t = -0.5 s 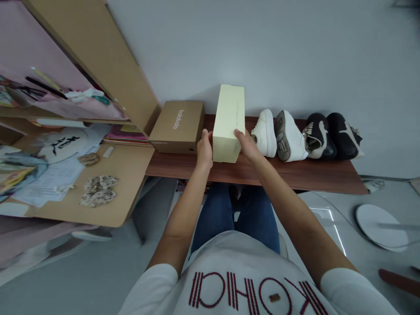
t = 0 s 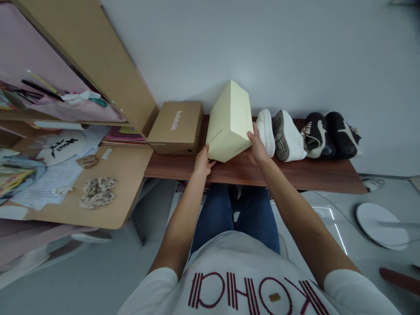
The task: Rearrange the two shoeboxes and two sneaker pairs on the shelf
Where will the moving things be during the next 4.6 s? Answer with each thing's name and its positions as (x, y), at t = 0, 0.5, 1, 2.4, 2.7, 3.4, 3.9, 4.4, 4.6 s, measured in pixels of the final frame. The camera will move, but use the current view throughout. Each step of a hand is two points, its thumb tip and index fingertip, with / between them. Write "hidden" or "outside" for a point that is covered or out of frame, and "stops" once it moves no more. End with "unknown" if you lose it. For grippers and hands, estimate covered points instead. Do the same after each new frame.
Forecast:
pale yellow shoebox: (229, 122) (226, 127) stops
white sneaker: (265, 133) (265, 133) (265, 133) (260, 132) (266, 132) (259, 129) (256, 129) stops
white sneaker: (288, 136) (288, 136) (288, 136) hidden (287, 135) (283, 130) (277, 131) stops
right hand: (251, 130)/(249, 122) (252, 138)/(240, 136) (242, 143)/(237, 139) unknown

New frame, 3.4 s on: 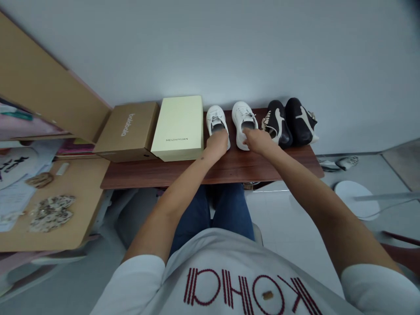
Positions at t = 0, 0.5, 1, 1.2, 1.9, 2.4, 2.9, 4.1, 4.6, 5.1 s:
brown cardboard shoebox: (127, 131) (127, 131) (127, 131) (127, 131) (127, 131) (127, 131) (127, 131) (127, 131) (130, 132) (114, 130)
black sneaker with cream stripe: (277, 123) (277, 123) (276, 124) (276, 124) (268, 118) (269, 120) (270, 121) (270, 125) stops
black sneaker with cream stripe: (301, 122) (301, 122) (299, 117) (299, 121) (299, 117) (292, 119) (289, 121) (291, 125) stops
left hand: (224, 143)/(225, 138) (221, 141)/(224, 138) (266, 145)/(266, 134) (275, 149)/(271, 139) (275, 140)/(279, 136) (275, 137)/(279, 137) (278, 137)/(280, 136) (152, 158)/(147, 152) unknown
right hand: (245, 143)/(244, 136) (240, 143)/(237, 139) (289, 133)/(290, 124) (305, 142)/(311, 133) (302, 143)/(299, 135) (296, 142)/(292, 134) (294, 142)/(290, 135) (211, 145)/(209, 137) (134, 146)/(143, 143) (135, 156)/(138, 153)

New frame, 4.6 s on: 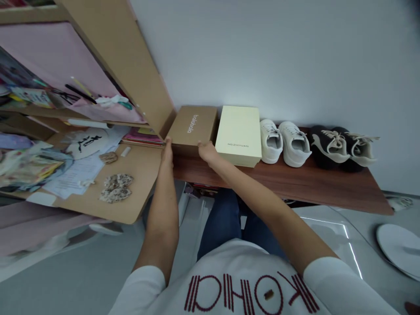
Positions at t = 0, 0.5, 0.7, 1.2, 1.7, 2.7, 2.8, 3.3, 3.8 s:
brown cardboard shoebox: (192, 129) (182, 126) (177, 114) (183, 131) stops
pale yellow shoebox: (239, 135) (239, 135) (239, 135) (239, 135) (228, 127) (236, 134) stops
white sneaker: (270, 141) (270, 141) (270, 141) (270, 141) (270, 141) (278, 138) (279, 137) (279, 142) (279, 142)
white sneaker: (294, 144) (294, 144) (294, 144) (294, 144) (294, 144) (306, 141) stops
right hand: (198, 143)/(202, 142) (199, 152)/(198, 149) (212, 171)/(211, 166) (260, 154)/(259, 150) (240, 156)/(237, 153) (315, 152)/(311, 155) (317, 154)/(310, 155) (352, 157)/(358, 156) (375, 161)/(365, 161)

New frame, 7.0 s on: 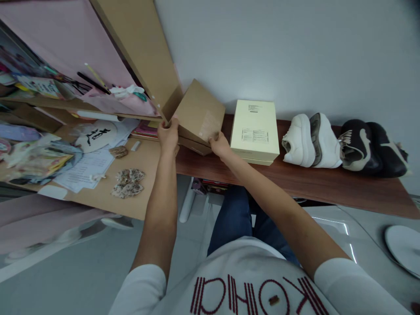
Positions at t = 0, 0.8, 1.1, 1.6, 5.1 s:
left hand: (175, 117)/(172, 118) (171, 122)/(186, 117) (186, 128)/(197, 130) (180, 136)/(185, 139) (234, 146)/(237, 150)

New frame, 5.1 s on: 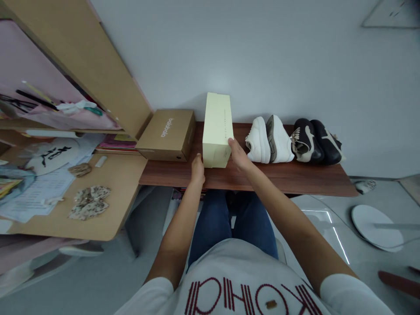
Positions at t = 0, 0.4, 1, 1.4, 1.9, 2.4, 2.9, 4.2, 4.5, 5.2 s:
white sneaker: (259, 140) (259, 140) (259, 140) (259, 140) (258, 139) (258, 138) (252, 136) (245, 137) stops
white sneaker: (280, 140) (280, 140) (280, 140) (280, 140) (281, 140) (279, 139) (276, 139) (267, 138) stops
black sneaker with cream stripe: (306, 142) (306, 142) (306, 142) (306, 142) (306, 142) (306, 142) (306, 142) (304, 139) (303, 139) (292, 133)
black sneaker with cream stripe: (327, 143) (327, 143) (327, 143) (327, 143) (327, 143) (327, 143) (327, 143) (327, 143) (331, 140) (321, 135)
left hand: (201, 152)/(205, 155) (194, 148)/(193, 146) (199, 148)/(194, 142) (200, 152)/(189, 145) (256, 159)/(248, 147) (256, 155)/(254, 151) (255, 154)/(258, 150) (294, 157)/(296, 146) (309, 160)/(303, 154) (302, 151)/(303, 149)
right hand: (232, 137)/(227, 132) (242, 143)/(241, 134) (239, 145)/(230, 148) (238, 148)/(234, 146) (291, 151)/(289, 149) (284, 154)/(283, 149) (279, 154)/(277, 148) (311, 141)/(308, 136) (331, 159)/(333, 159) (318, 154)/(318, 148)

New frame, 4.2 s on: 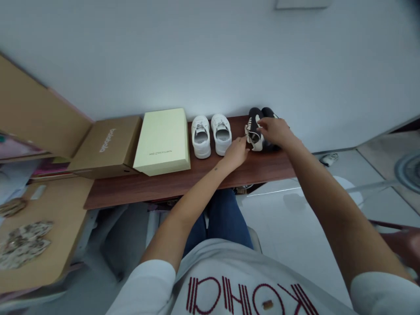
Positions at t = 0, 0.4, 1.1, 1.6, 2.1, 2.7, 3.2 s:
black sneaker with cream stripe: (255, 129) (257, 128) (246, 125) (247, 127) (247, 125) (244, 131) (244, 131)
black sneaker with cream stripe: (270, 121) (278, 127) (270, 122) (266, 124) (267, 124) (262, 130) (262, 130)
left hand: (246, 149)/(247, 138) (263, 149)/(258, 144) (255, 142)/(257, 139) (261, 140)/(261, 138) (258, 136)/(260, 131) (160, 166)/(155, 157) (139, 163)/(149, 160)
right hand: (258, 131)/(257, 126) (280, 144)/(284, 144) (271, 141)/(271, 135) (267, 140)/(265, 136) (267, 131)/(265, 126) (202, 157)/(200, 149) (181, 151)/(187, 146)

